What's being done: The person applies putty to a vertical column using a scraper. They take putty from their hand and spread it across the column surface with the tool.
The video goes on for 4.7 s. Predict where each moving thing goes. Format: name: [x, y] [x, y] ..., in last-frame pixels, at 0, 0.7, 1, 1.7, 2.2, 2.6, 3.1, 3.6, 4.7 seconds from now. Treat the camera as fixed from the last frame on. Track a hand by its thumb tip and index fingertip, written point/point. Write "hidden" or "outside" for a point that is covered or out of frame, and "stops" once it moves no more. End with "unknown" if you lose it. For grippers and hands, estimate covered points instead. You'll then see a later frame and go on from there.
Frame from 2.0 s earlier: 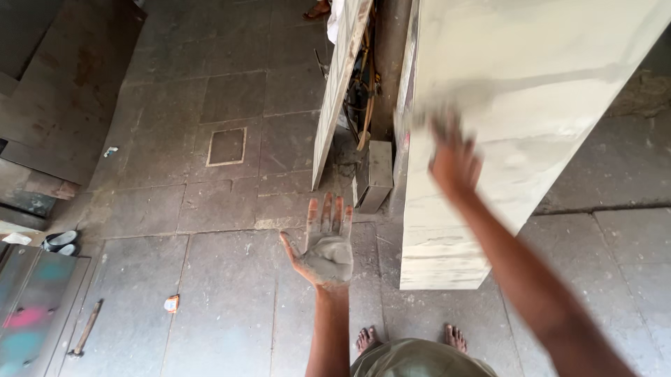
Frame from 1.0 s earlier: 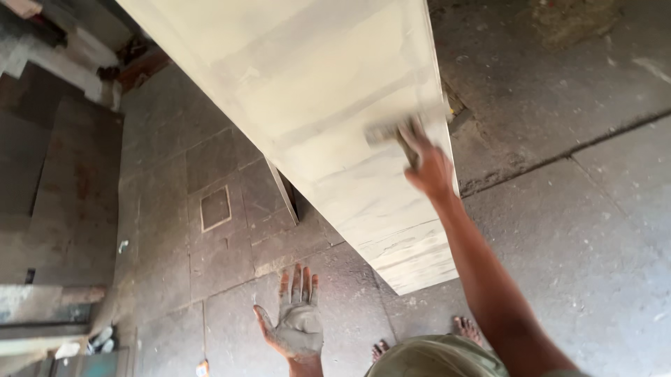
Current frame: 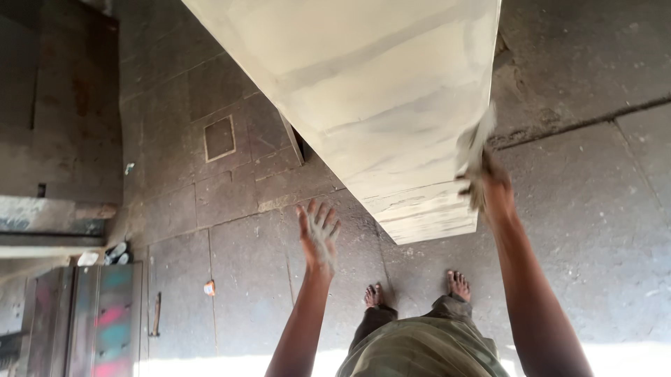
putty-covered metal scraper: [477, 145] [341, 139] [308, 156] [274, 293] [312, 317] [460, 146] [367, 158] [232, 222] [457, 162]
left hand: [298, 210]/[311, 200] [209, 306]/[229, 303] [193, 319]/[215, 311] [166, 276]/[204, 228] [293, 238]/[332, 236] [253, 245]/[279, 234] [218, 295]/[241, 292] [176, 253]/[191, 235] [146, 295]/[190, 232]
right hand: [468, 172]/[478, 140] [319, 164]/[345, 137] [287, 176]/[309, 156] [282, 321]/[277, 288] [328, 338]/[324, 307] [446, 162]/[466, 132] [347, 190]/[378, 158] [237, 247]/[239, 215] [451, 171]/[461, 149]

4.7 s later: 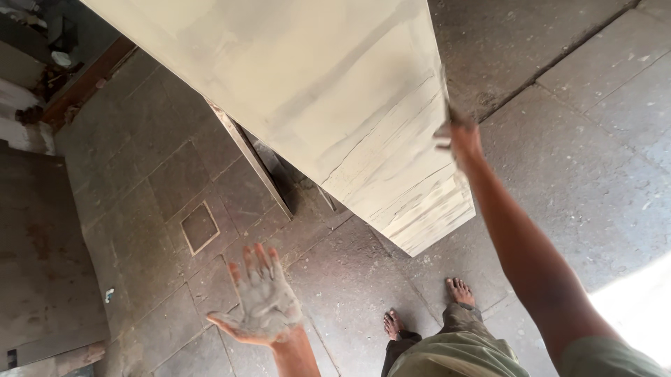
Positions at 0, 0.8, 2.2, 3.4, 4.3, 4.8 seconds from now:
putty-covered metal scraper: [450, 113] [351, 164] [328, 300] [438, 150] [444, 162] [367, 274]
left hand: [205, 328]/[229, 257] [195, 346]/[226, 312] [186, 316]/[229, 254] [288, 345]/[287, 322] [288, 297]/[310, 260] [314, 231]/[341, 226]
right hand: [449, 121]/[448, 103] [350, 190]/[354, 165] [347, 325]/[316, 289] [453, 171]/[433, 142] [455, 167]/[449, 168] [390, 279]/[370, 267]

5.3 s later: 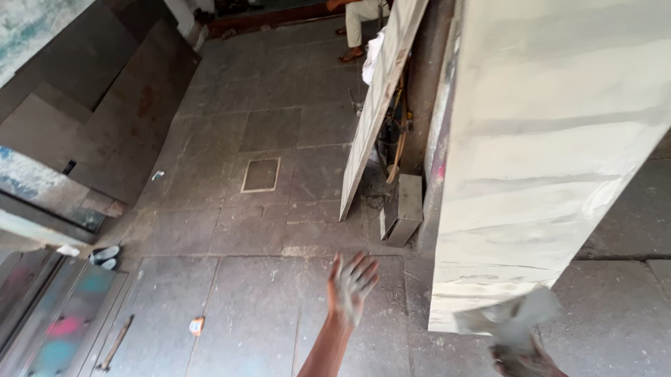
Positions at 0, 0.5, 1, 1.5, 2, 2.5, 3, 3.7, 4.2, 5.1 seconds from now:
putty-covered metal scraper: [510, 317] [561, 262] [486, 218] [384, 220] [354, 295] [401, 265] [349, 257] [533, 253] [405, 245] [406, 252]
left hand: [337, 256]/[362, 252] [310, 338]/[333, 343] [282, 338]/[303, 344] [273, 308]/[284, 310] [312, 250]/[325, 229] [279, 283]/[302, 274] [286, 249]/[322, 227] [329, 290]/[364, 293] [284, 298]/[316, 298] [340, 228]/[364, 222]
right hand: [524, 325]/[486, 326] [547, 278]/[555, 257] [456, 235]/[493, 217] [371, 235]/[396, 219] [356, 320]/[354, 294] [409, 277]/[403, 263] [377, 282]/[358, 280] [520, 265]/[538, 248] [401, 262]/[410, 243] [415, 281]/[405, 260]

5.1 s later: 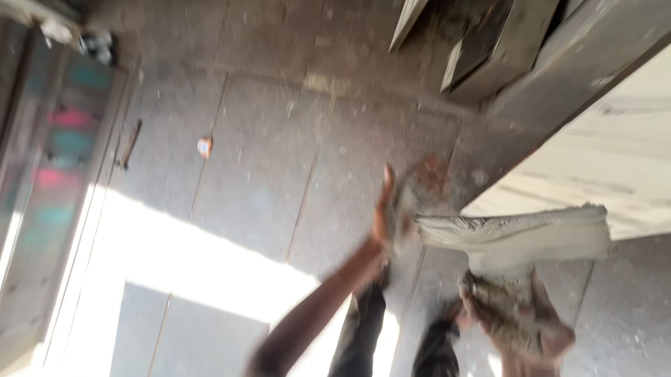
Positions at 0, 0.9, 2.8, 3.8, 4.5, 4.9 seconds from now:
putty-covered metal scraper: [511, 243] [415, 303] [471, 192] [487, 266] outside [503, 308]
left hand: [385, 166]/[429, 151] [325, 246]/[370, 218] unknown
right hand: [519, 308]/[505, 257] [410, 327]/[398, 312] [440, 188]/[481, 190] [498, 295]/[486, 265] outside [499, 333]/[506, 308]

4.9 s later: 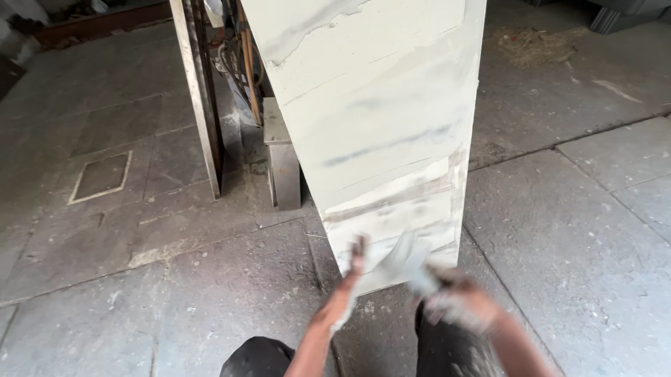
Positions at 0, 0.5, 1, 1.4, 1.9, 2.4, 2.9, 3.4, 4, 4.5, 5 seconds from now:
putty-covered metal scraper: [409, 264] [398, 272] [415, 269] [505, 43] [451, 244] [360, 280] [361, 311] [516, 30] [368, 78] [170, 108] [277, 196]
left hand: [346, 257]/[353, 240] [337, 256]/[334, 212] [228, 276]/[283, 222] [254, 274]/[301, 237] [302, 257]/[347, 223] [301, 258]/[328, 247] [299, 222]/[322, 231] [185, 273]/[219, 284] [39, 317]/[75, 345] [87, 59]/[133, 93] [100, 35]/[205, 70]
right hand: [424, 296]/[416, 269] [417, 324]/[397, 286] [431, 291]/[409, 256] [534, 59]/[528, 53] [456, 286]/[432, 275] [390, 319]/[382, 286] [399, 312]/[386, 292] [507, 63]/[522, 40] [335, 113]/[381, 67] [161, 113]/[184, 127] [277, 209]/[288, 170]

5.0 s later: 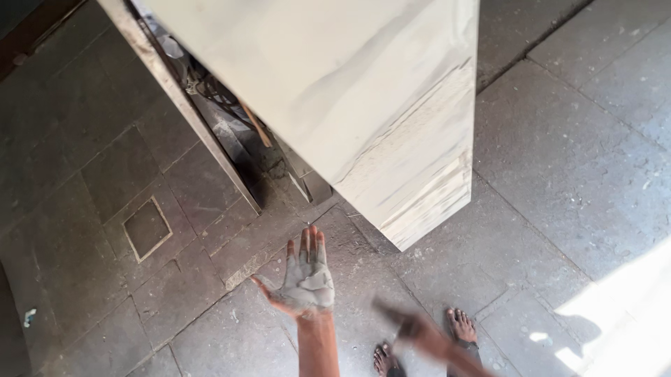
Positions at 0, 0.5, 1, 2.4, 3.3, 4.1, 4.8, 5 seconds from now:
putty-covered metal scraper: [390, 312] [488, 74] [409, 141] [331, 314] [445, 110] outside [355, 322] [432, 279]
left hand: [252, 283]/[291, 241] [277, 319]/[309, 296] [262, 337]/[296, 314] [265, 298]/[278, 243] [303, 339]/[350, 309] [272, 327]/[314, 318] [289, 287]/[303, 250] [261, 277]/[318, 234]
right hand: [396, 322]/[382, 289] [488, 110]/[495, 76] [413, 179]/[419, 152] [353, 362]/[335, 320] [448, 142]/[449, 110] outside/[325, 367] [378, 359]/[362, 329] [426, 283]/[433, 284]

